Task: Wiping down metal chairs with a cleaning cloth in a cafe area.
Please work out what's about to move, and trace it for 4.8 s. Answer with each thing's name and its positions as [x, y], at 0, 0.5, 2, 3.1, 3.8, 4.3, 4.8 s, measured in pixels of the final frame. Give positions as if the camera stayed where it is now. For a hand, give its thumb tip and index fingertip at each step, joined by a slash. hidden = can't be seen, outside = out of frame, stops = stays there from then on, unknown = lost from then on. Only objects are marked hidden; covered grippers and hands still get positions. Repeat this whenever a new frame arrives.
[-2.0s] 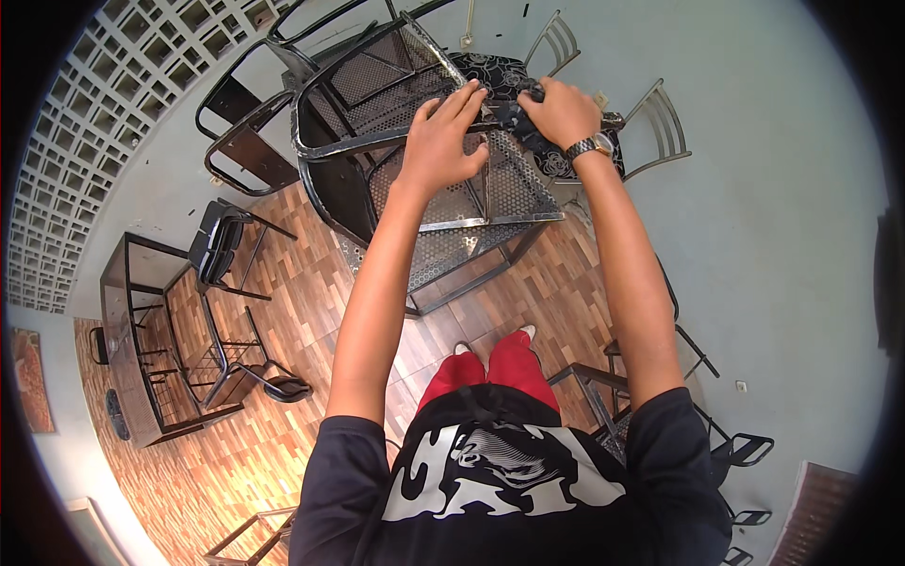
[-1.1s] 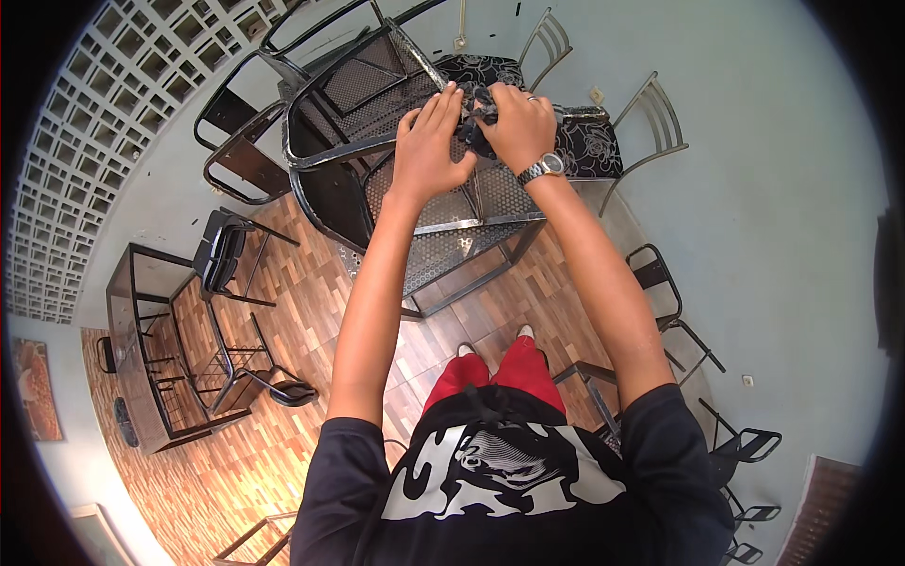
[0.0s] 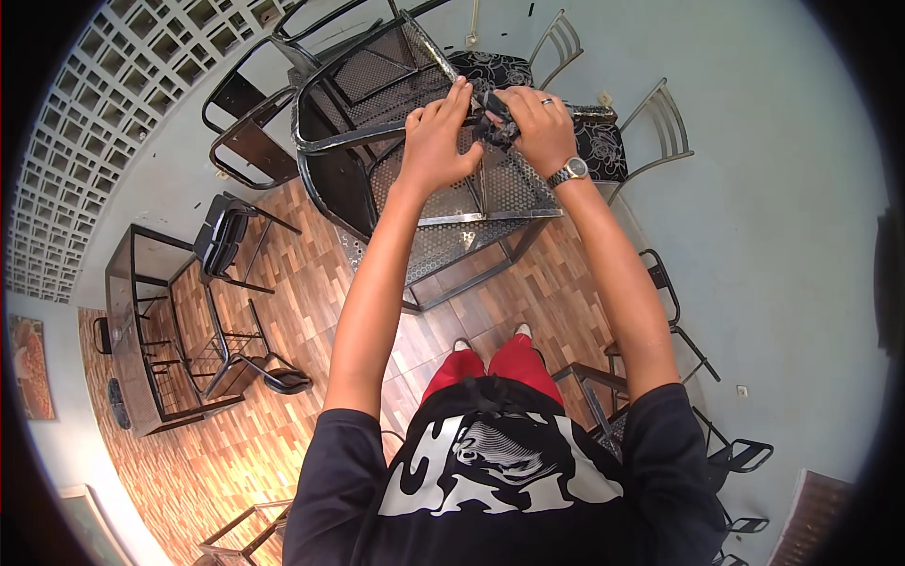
dark checked cleaning cloth: [495, 122] [501, 111] [513, 122] [488, 111] [510, 106] [495, 117] [502, 116]
left hand: [476, 146]/[466, 83] [480, 148]/[470, 82] [474, 143]/[462, 82] [468, 137]/[461, 76] [461, 146]/[458, 85] [457, 143]/[456, 85] [452, 146]/[457, 93]
right hand: [513, 119]/[499, 90] [493, 99]/[514, 83] [512, 120]/[517, 96] [472, 111]/[494, 99] [494, 107]/[521, 97] [484, 111]/[496, 93] [491, 100]/[514, 93]

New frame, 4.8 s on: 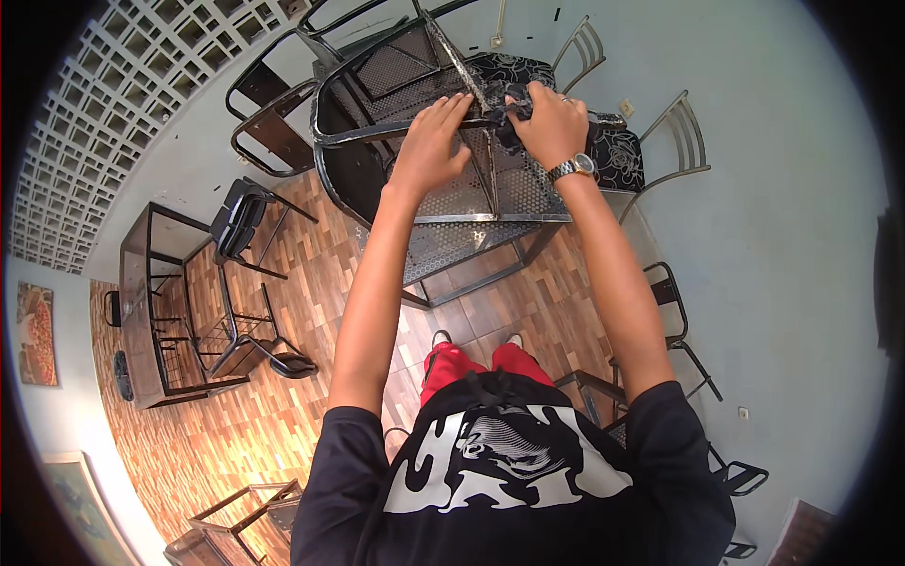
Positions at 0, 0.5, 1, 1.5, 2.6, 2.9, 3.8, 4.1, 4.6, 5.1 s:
dark checked cleaning cloth: [513, 119] [496, 129] [376, 149] [287, 209] [395, 252] [378, 249] stops
black metal chair with chipped paint: [376, 164] [376, 164] [376, 164] [376, 164] [376, 164] [376, 164] [375, 160] [376, 158] [336, 168] [281, 217]
left hand: [465, 145]/[471, 94] [473, 150]/[480, 102] [388, 161]/[385, 121] [308, 212]/[296, 189] [369, 246]/[374, 209] [354, 198]/[355, 167] [373, 105]/[372, 115] [374, 96]/[370, 109] [318, 88]/[318, 104] [224, 136]/[234, 149]
right hand: [505, 103]/[528, 97] [497, 120]/[513, 105] [389, 129]/[405, 114] [291, 200]/[297, 180] [394, 270]/[401, 243] [350, 212]/[361, 194] [371, 116]/[391, 132] [371, 105]/[394, 124] [328, 98]/[359, 114] [221, 142]/[259, 136]

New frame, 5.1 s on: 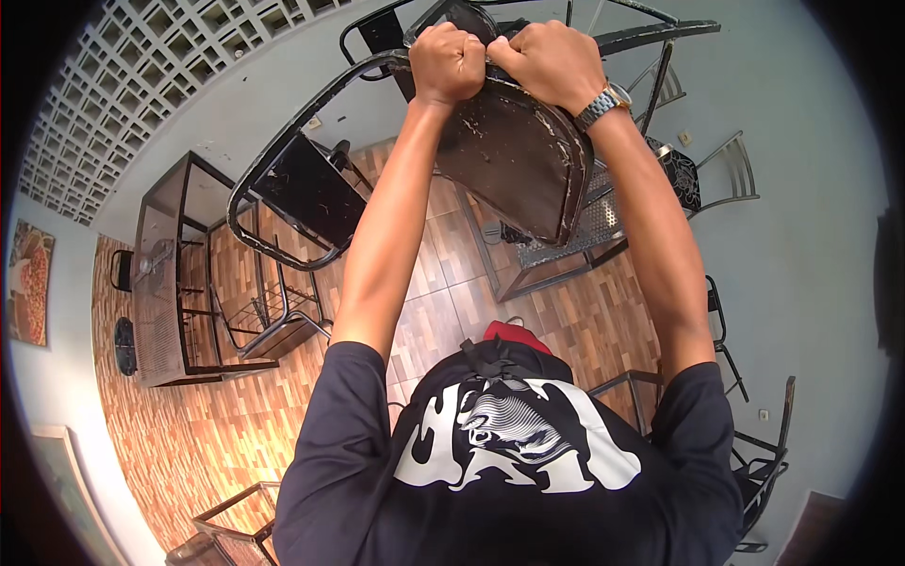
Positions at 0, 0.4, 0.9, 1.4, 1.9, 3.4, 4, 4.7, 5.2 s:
black metal chair with chipped paint: [495, 153] [450, 223] [366, 310] [370, 320] [378, 316] [422, 297] [412, 272] [409, 261] [409, 261]
left hand: [477, 39]/[469, 59] [426, 73]/[420, 96] [304, 178]/[309, 193] [309, 211]/[316, 235] [302, 236]/[313, 254] [408, 231]/[397, 253] [416, 245]/[389, 229] [419, 261]/[395, 243] [437, 251]/[413, 228]
right hand: [495, 41]/[524, 58] [448, 82]/[486, 97] [320, 186]/[361, 179] [316, 223]/[353, 208] [340, 215]/[340, 198] [415, 235]/[421, 231] [421, 217]/[435, 203] [417, 241]/[418, 218] [441, 223]/[446, 202]

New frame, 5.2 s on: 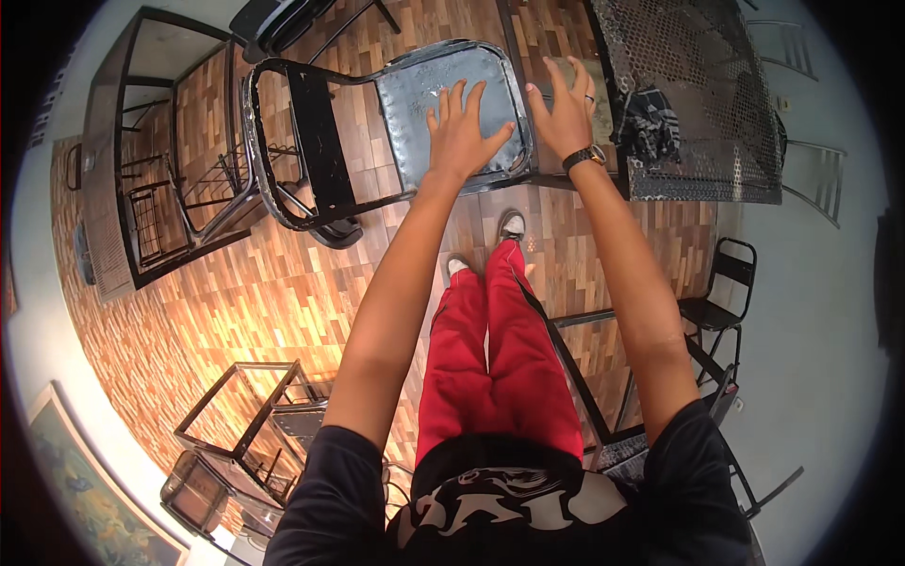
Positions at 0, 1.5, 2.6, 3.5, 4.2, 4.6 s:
dark checked cleaning cloth: [648, 127] [505, 110] [501, 103] [490, 126] [488, 117] [489, 133]
left hand: [512, 128]/[479, 83] [487, 120]/[478, 92] [476, 113]/[469, 86] [469, 136]/[462, 109] [467, 124]/[460, 100] [464, 126]/[459, 103]
right hand: [529, 88]/[545, 60] [500, 126]/[511, 98] [487, 105]/[512, 78] [481, 128]/[499, 101] [485, 120]/[498, 89] [486, 136]/[497, 109]

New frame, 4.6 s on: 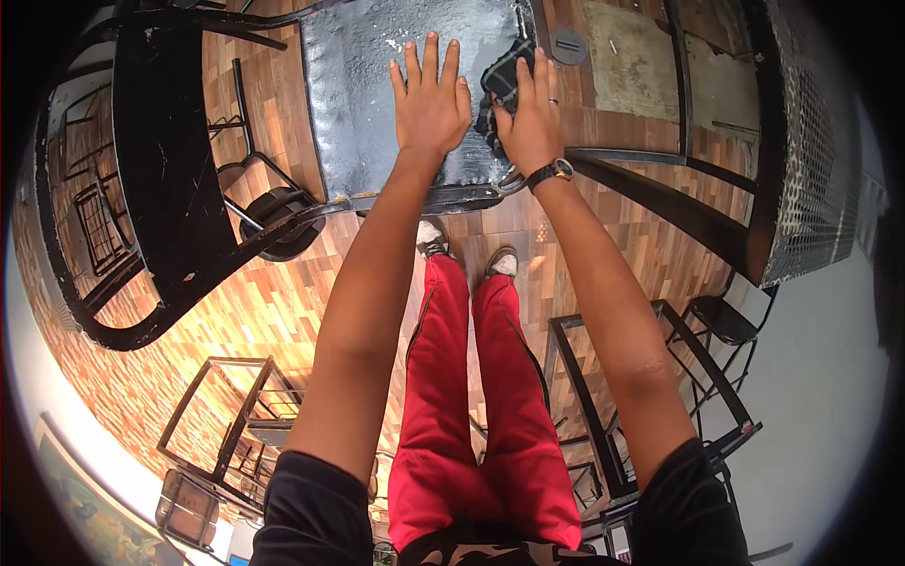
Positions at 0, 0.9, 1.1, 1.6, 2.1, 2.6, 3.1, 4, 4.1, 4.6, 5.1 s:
dark checked cleaning cloth: [508, 92] [515, 70] [517, 55] [516, 42] outside [496, 8] [498, 15] outside outside outside [495, 8]
left hand: [464, 78]/[457, 40] [473, 61]/[458, 23] [476, 61]/[463, 22] [484, 21]/outside outside outside outside [459, 8]/outside [459, 7]/outside unknown
right hand: [499, 95]/[522, 54] [503, 74]/[525, 27] [507, 58]/[523, 18] [507, 47]/[520, 6] outside [482, 5]/outside [486, 20]/outside [478, 5]/outside [480, 7]/outside [478, 4]/outside [485, 19]/outside

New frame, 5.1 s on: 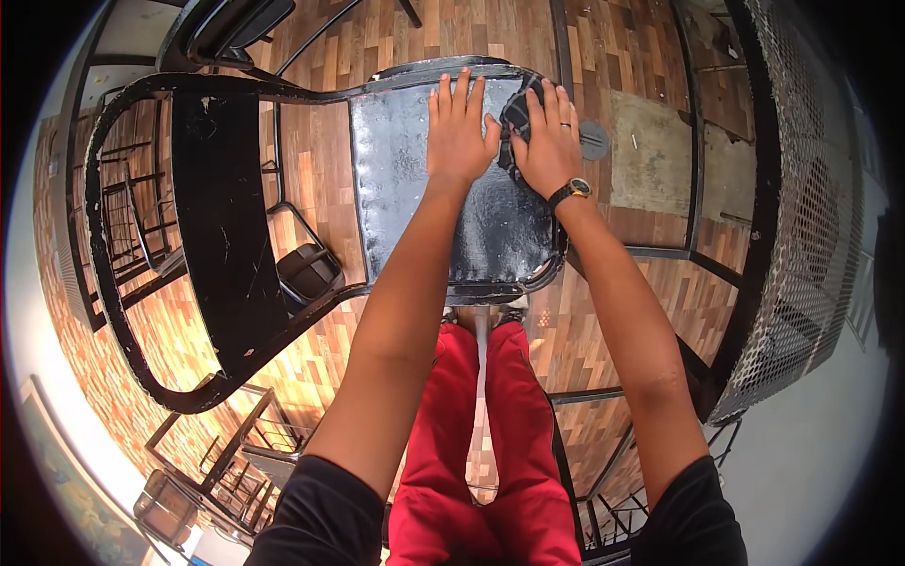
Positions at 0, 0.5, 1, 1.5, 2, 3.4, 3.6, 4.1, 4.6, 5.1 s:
dark checked cleaning cloth: [525, 122] [522, 122] [524, 122] [522, 128] [519, 123] [505, 106] [469, 105] [408, 114] [399, 114] [409, 116]
left hand: [489, 117]/[480, 78] [488, 117]/[479, 78] [487, 117]/[479, 79] [488, 118]/[480, 79] [487, 119]/[480, 80] [428, 126]/[420, 88] [419, 123]/[415, 87] [368, 141]/[351, 117] [421, 120]/[407, 87] [423, 129]/[410, 98]
right hand: [514, 132]/[532, 89] [512, 132]/[526, 90] [510, 130]/[521, 88] [513, 138]/[529, 96] [507, 135]/[517, 93] [468, 108]/[489, 71] [426, 101]/[444, 73] [364, 130]/[372, 94] [435, 96]/[443, 67] [442, 111]/[456, 73]

